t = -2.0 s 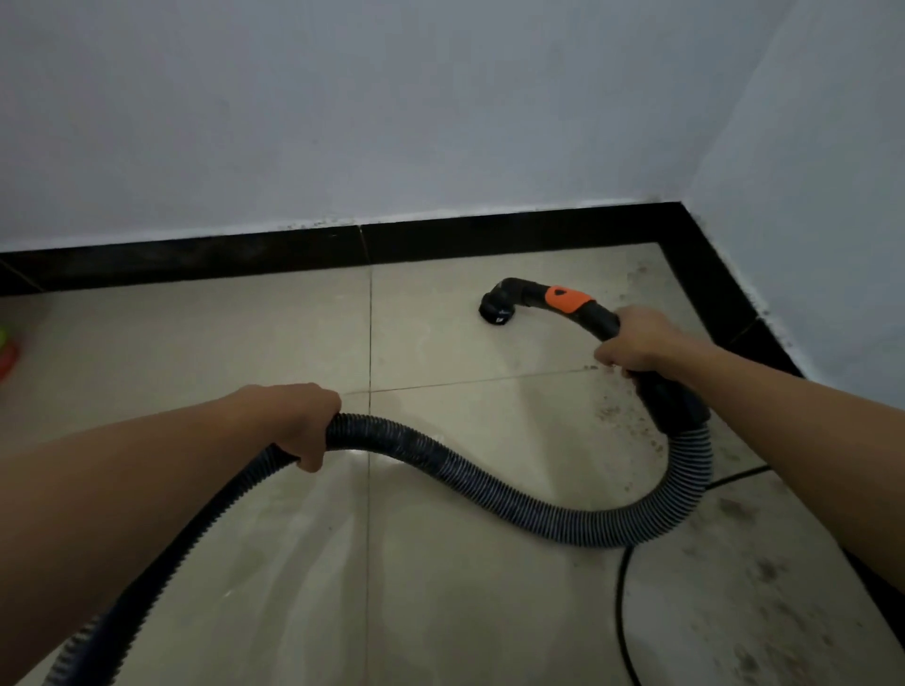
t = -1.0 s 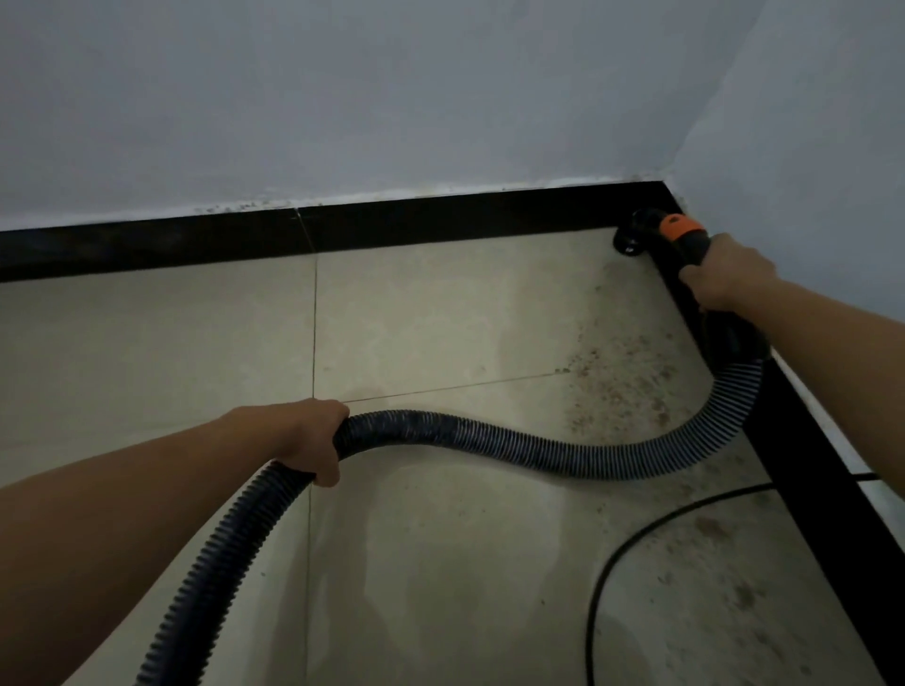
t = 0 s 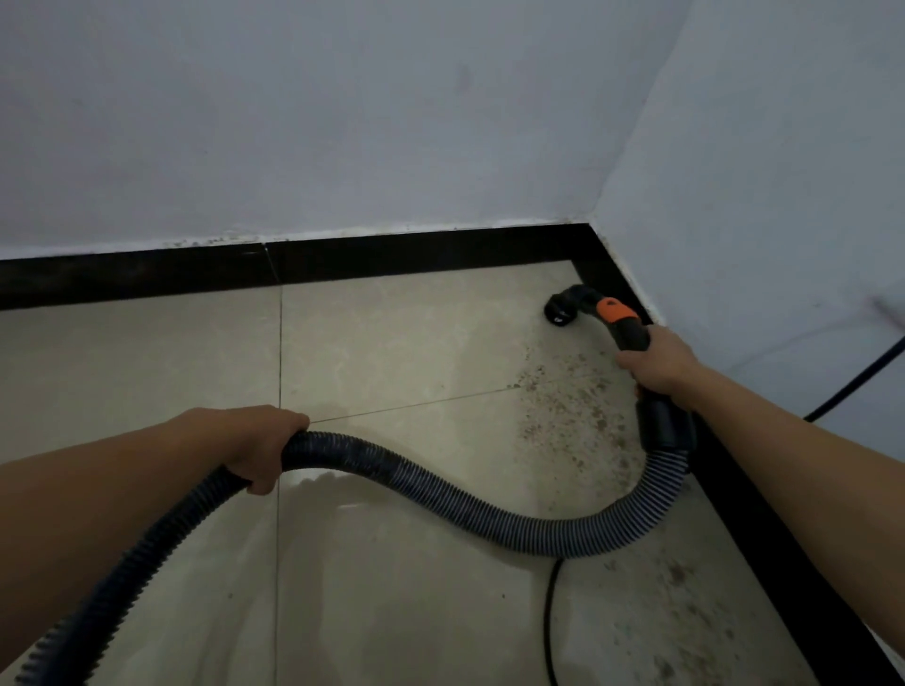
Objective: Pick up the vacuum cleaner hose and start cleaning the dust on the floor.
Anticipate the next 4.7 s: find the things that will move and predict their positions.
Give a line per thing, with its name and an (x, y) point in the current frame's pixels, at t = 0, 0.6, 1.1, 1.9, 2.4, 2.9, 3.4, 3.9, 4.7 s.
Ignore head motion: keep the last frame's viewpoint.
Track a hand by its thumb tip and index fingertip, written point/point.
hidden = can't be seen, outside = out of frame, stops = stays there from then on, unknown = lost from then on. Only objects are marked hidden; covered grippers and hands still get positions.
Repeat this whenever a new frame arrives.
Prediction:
black vacuum hose with orange-collared nozzle handle: (628, 331) (677, 360) (666, 373) (670, 387) (663, 399) (642, 352) (700, 363) (619, 330) (591, 199)
left hand: (258, 488)/(293, 452) (297, 482)/(327, 447) (293, 492)/(329, 459) (334, 518)/(368, 487) (348, 544)/(371, 504) (312, 530)/(327, 481) (340, 519)/(357, 478) (284, 526)/(310, 476) (217, 666)/(225, 614)
right hand: (620, 360)/(634, 348) (660, 391)/(681, 378) (657, 402)/(665, 384) (694, 426)/(671, 405) (693, 437)/(667, 413) (645, 386)/(651, 365) (709, 407)/(715, 398) (607, 375)/(611, 362) (568, 264)/(590, 252)

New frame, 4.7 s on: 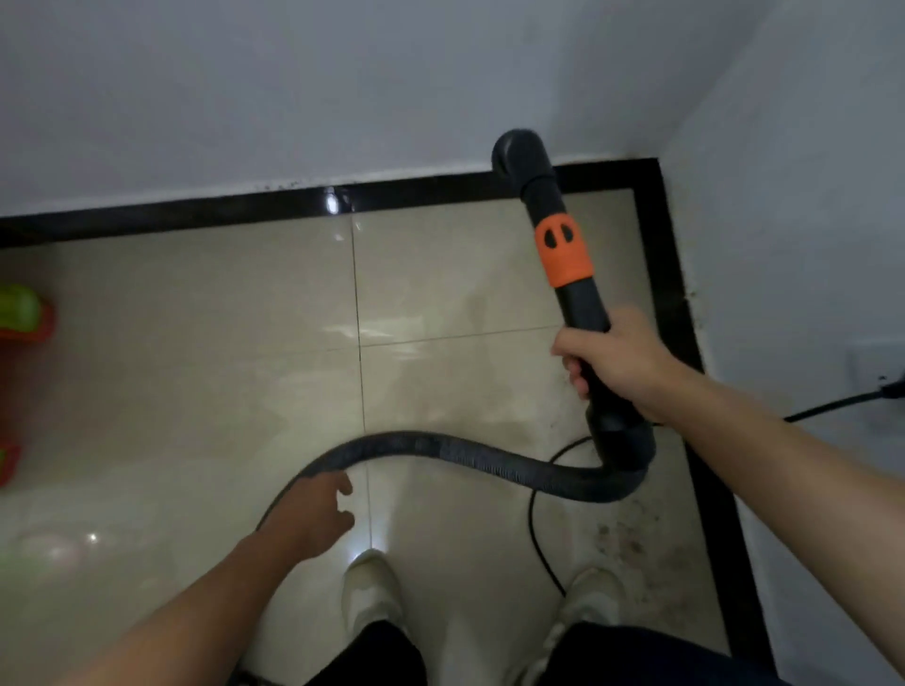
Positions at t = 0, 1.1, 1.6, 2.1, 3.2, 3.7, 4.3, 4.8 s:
black vacuum hose with orange-collared nozzle handle: (581, 304) (533, 302) (491, 292) (468, 382) (576, 305) (600, 439) (467, 502) (494, 495)
left hand: (348, 515)/(347, 488) (493, 182)/(481, 190) (537, 170)/(510, 178) (527, 303)/(513, 305) (502, 284)/(512, 265) (499, 283)/(510, 264) (488, 308)/(500, 291) (491, 307)/(504, 289)
right hand: (553, 351)/(567, 351) (548, 377)/(573, 364) (500, 468)/(527, 455) (422, 437)/(458, 446) (563, 318)/(580, 324) (575, 449)/(591, 453) (451, 513)/(454, 520) (475, 504)/(486, 512)

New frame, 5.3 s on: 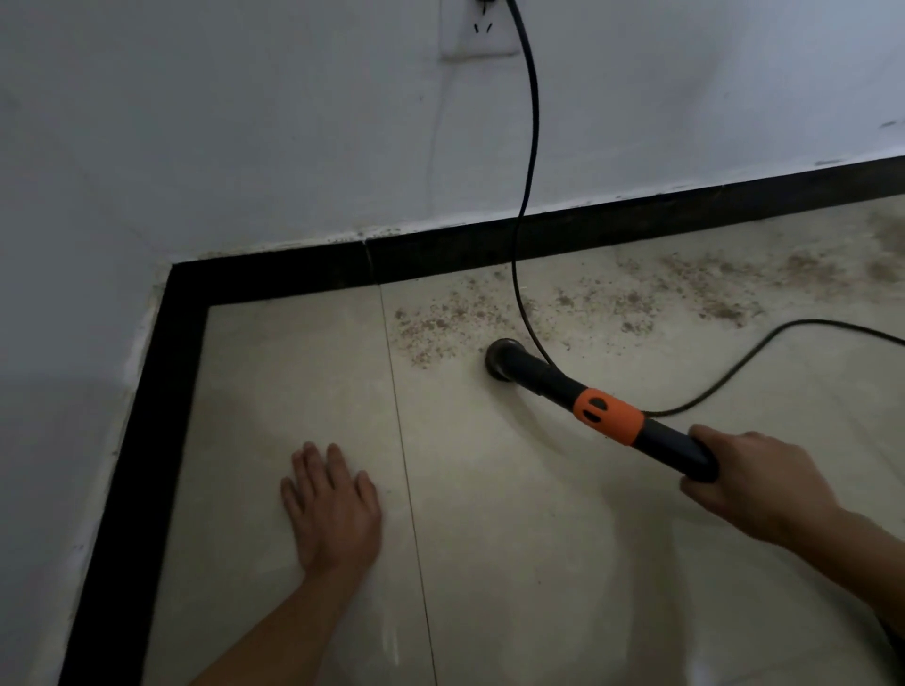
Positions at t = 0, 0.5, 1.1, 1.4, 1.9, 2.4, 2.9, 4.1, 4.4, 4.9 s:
black vacuum hose with orange-collared nozzle handle: (662, 443) (610, 427) (573, 411) (500, 410) (497, 376) (549, 346) (568, 370) (626, 390) (620, 354) (652, 457)
right hand: (678, 469)/(693, 455) (620, 454)/(631, 441) (582, 439)/(596, 423) (514, 439)/(525, 425) (511, 404)/(522, 388) (560, 381)/(573, 367) (577, 403)/(597, 389) (635, 427)/(655, 414) (621, 395)/(643, 383) (663, 495)/(682, 481)

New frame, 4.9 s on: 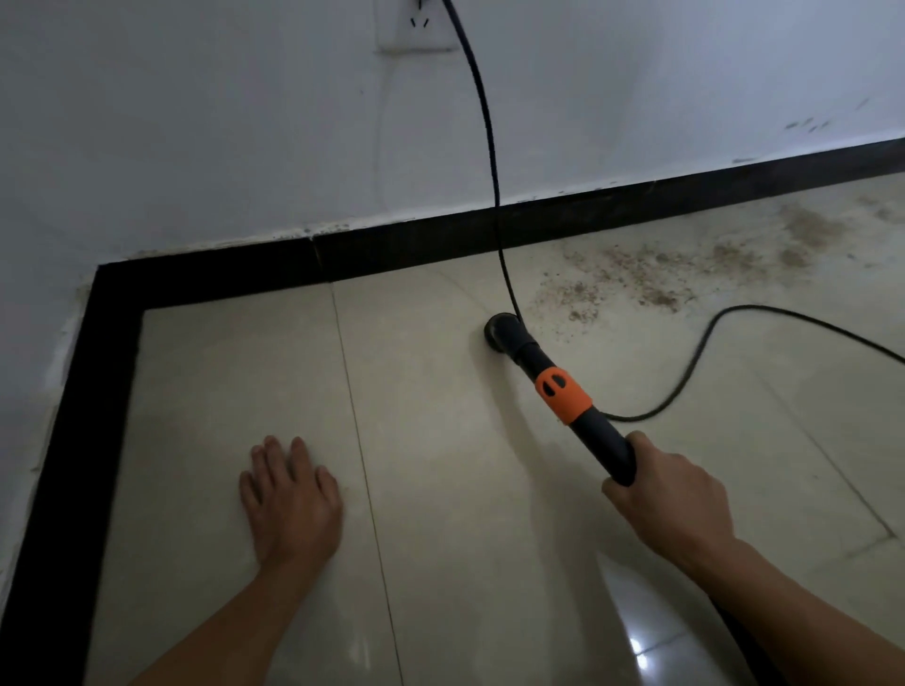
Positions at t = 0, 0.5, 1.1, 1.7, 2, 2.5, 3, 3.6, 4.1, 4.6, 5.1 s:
black vacuum hose with orange-collared nozzle handle: (598, 434) (575, 471) (670, 584) (731, 577) (742, 476) (676, 435) (608, 445) (724, 448) (687, 405) (642, 367) (665, 321)
left hand: (320, 476)/(294, 458) (345, 467)/(322, 447) (405, 456)/(398, 430) (433, 445)/(424, 419) (456, 437)/(444, 413) (468, 424)/(451, 403) (426, 426)/(412, 405) (471, 414)/(456, 394) (501, 391)/(461, 367) (500, 391)/(460, 367) (533, 353)/(513, 332)
right hand: (609, 469)/(625, 454) (588, 506)/(606, 494) (686, 634)/(701, 614) (738, 617)/(756, 595) (732, 527)/(752, 518) (666, 484)/(678, 478) (612, 502)/(621, 497) (711, 501)/(721, 488) (675, 454)/(685, 457) (632, 413)/(640, 412) (649, 360)/(657, 354)

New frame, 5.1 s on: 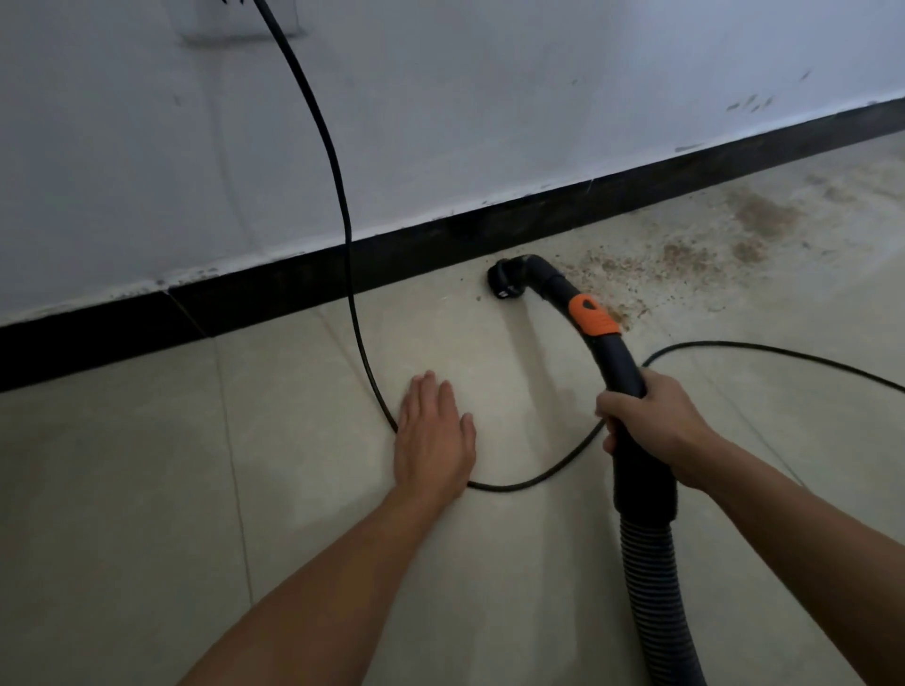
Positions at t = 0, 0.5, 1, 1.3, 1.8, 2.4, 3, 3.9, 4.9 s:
black vacuum hose with orange-collared nozzle handle: (615, 361) (585, 331) (682, 336) (792, 437) (854, 461) (773, 419) (733, 377) (672, 307) (746, 262)
left hand: (464, 409)/(441, 380) (457, 400)/(424, 382) (459, 401)/(426, 383) (453, 397)/(427, 361) (525, 355)/(513, 363) (516, 373)/(479, 352) (515, 372)/(477, 344) (510, 376)/(476, 351) (509, 376)/(475, 352)
right hand: (600, 411)/(608, 400) (575, 380)/(583, 371) (693, 381)/(696, 360) (806, 492)/(830, 471) (837, 510)/(853, 497) (764, 471)/(775, 453) (723, 423)/(733, 409) (661, 346)/(669, 337) (733, 297)/(744, 291)

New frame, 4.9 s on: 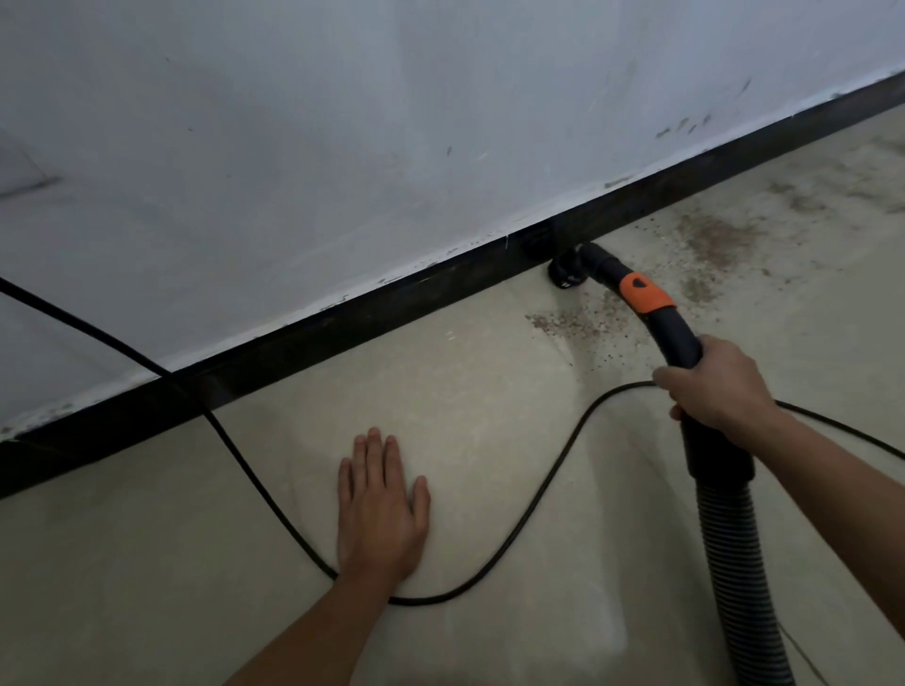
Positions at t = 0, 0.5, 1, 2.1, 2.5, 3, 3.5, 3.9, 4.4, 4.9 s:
black vacuum hose with orange-collared nozzle handle: (670, 332) (647, 344) (676, 361) (856, 527) (840, 521) (849, 629) (862, 535) (793, 511) (758, 461) (734, 429)
left hand: (416, 479)/(386, 445) (417, 479)/(387, 445) (418, 478)/(386, 445) (496, 479)/(470, 451) (492, 476)/(470, 446) (489, 483)/(467, 460) (508, 526)/(484, 508) (533, 508)/(510, 467) (529, 436)/(508, 393) (522, 436)/(504, 398)
right hand: (658, 374)/(672, 364) (640, 390)/(653, 375) (678, 413)/(687, 402) (832, 589)/(852, 584) (822, 582)/(839, 570) outside (837, 600)/(853, 594) (777, 574)/(792, 564) (743, 519)/(756, 507) (715, 481)/(727, 471)

